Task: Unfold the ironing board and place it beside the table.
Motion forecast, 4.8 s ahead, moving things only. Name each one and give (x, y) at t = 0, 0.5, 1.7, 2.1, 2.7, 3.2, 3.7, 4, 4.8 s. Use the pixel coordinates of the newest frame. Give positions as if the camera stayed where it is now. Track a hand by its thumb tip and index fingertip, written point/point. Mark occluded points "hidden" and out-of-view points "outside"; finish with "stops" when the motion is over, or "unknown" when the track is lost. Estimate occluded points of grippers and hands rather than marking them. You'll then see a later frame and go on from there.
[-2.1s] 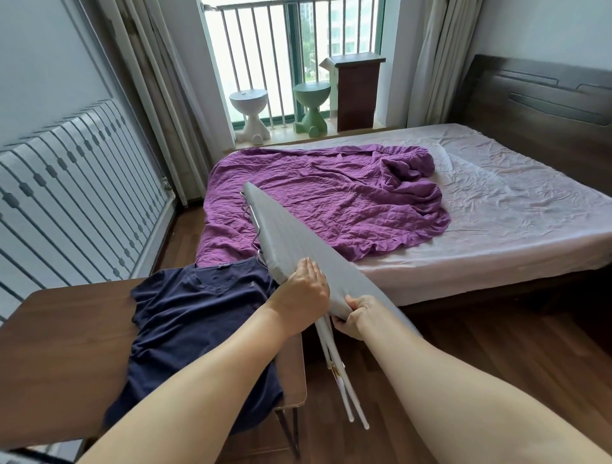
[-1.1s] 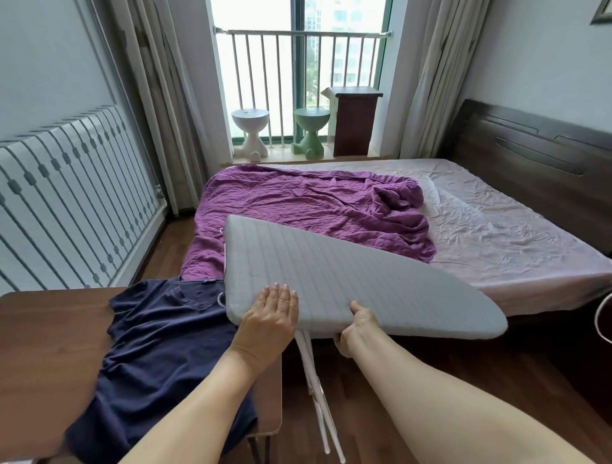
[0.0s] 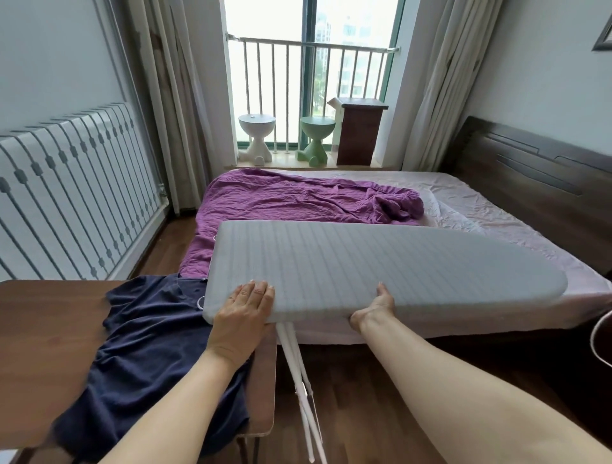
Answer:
gray folding ironing board: (371, 271) (380, 266) (383, 268) (381, 266) (392, 272) (394, 263) (385, 263) (384, 267) (381, 278)
left hand: (264, 328)/(265, 292) (293, 318)/(265, 281) (287, 318)/(258, 285) (289, 304)/(260, 276) (281, 298)/(260, 275) (303, 337)/(304, 317) (293, 318)/(288, 321) unknown
right hand: (375, 275)/(362, 285) (371, 275)/(361, 280) (374, 283)/(377, 280) (370, 279)/(377, 275) (375, 290)/(378, 278) (377, 283)/(384, 276) (367, 290)/(372, 277) unknown

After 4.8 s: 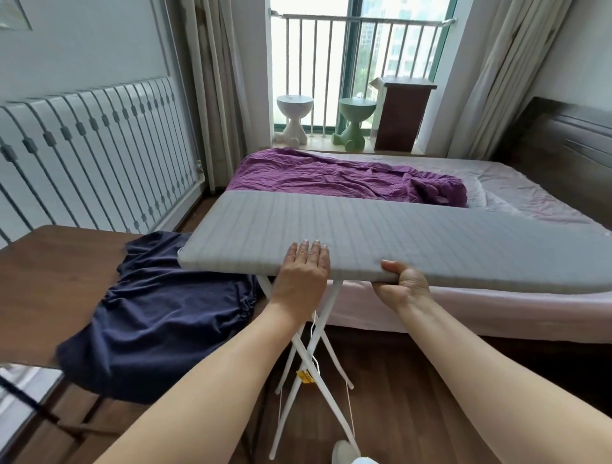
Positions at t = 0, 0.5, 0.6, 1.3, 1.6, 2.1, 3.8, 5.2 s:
gray folding ironing board: (392, 239) (402, 253) (406, 252) (415, 302) (418, 304) (439, 315) (408, 415) (396, 432)
left hand: (301, 294)/(310, 261) (313, 294)/(321, 263) (318, 281)/(328, 251) (336, 324)/(349, 300) (349, 337)/(357, 305) (351, 348)/(372, 317) (334, 463)/(338, 441) (354, 443)/(347, 437)
right hand: (373, 261)/(381, 249) (377, 280)/(386, 268) (386, 280)/(394, 267) (399, 331)/(408, 319) (404, 334)/(411, 321) (423, 355)/(423, 343) (411, 448)/(405, 443) (378, 428)/(385, 423)

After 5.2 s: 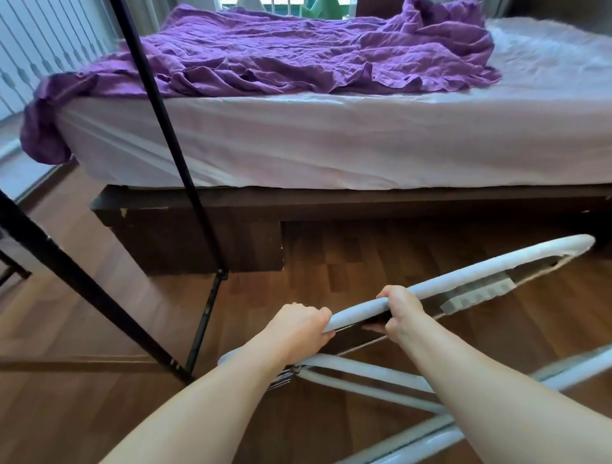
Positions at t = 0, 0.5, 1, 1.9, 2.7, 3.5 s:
gray folding ironing board: (406, 301) (477, 221) outside hidden outside outside
left hand: (334, 324)/(323, 318) (363, 231)/(356, 231) outside unknown
right hand: (375, 301)/(386, 299) (437, 222)/(439, 223) outside unknown

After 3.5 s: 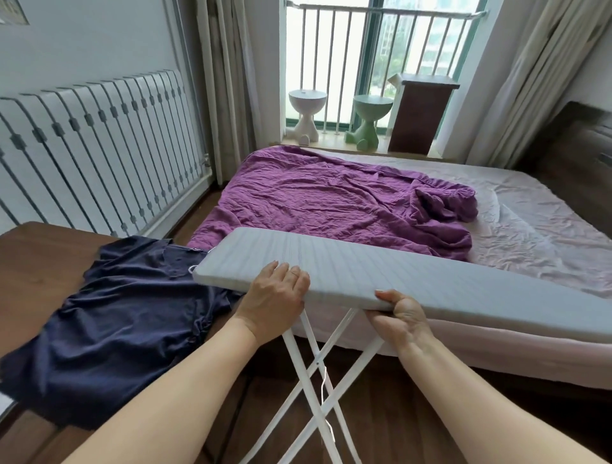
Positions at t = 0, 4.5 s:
gray folding ironing board: (394, 279) (411, 352)
left hand: (296, 295)/(300, 276) (361, 407)/(355, 422)
right hand: (371, 295)/(368, 279) (395, 386)/(389, 395)

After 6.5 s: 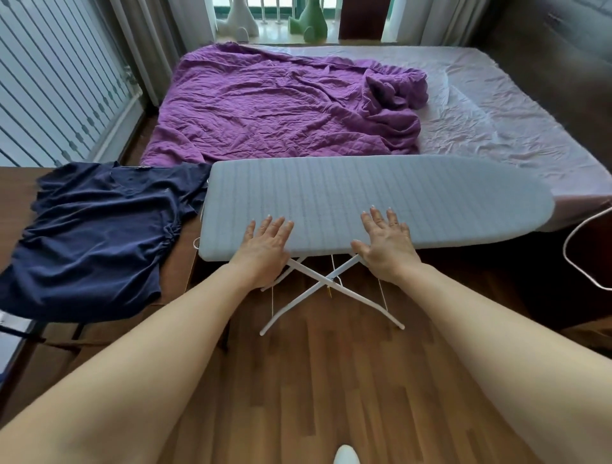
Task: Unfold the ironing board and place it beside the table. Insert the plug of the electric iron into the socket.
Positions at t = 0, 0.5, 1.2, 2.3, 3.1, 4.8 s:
left hand: (286, 247)/(289, 215) (298, 235)/(304, 194) (478, 203)/(497, 161) outside outside outside
right hand: (354, 237)/(366, 207) (353, 230)/(376, 192) (506, 218)/(539, 188) outside outside outside

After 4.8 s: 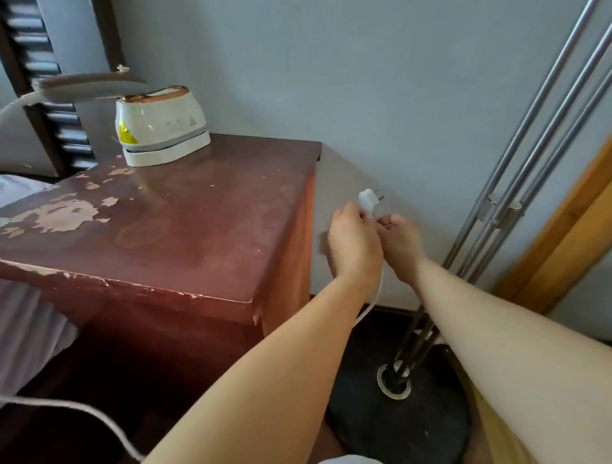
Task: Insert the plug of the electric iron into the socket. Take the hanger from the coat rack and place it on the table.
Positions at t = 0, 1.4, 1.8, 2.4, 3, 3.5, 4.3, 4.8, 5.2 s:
white iron plug with cord: (368, 201) (341, 256) (344, 256) (341, 253) (342, 250) hidden hidden hidden hidden
left hand: (358, 215)/(365, 219) (337, 254)/(338, 260) (341, 255)/(341, 262) (337, 253)/(337, 260) (338, 249)/(333, 256) (349, 239)/(350, 243) (284, 30)/(291, 36) unknown
right hand: (371, 224)/(369, 227) (338, 259)/(337, 271) (342, 260)/(336, 269) (344, 253)/(340, 267) (343, 252)/(341, 266) (351, 238)/(341, 253) (326, 45)/(303, 72) unknown

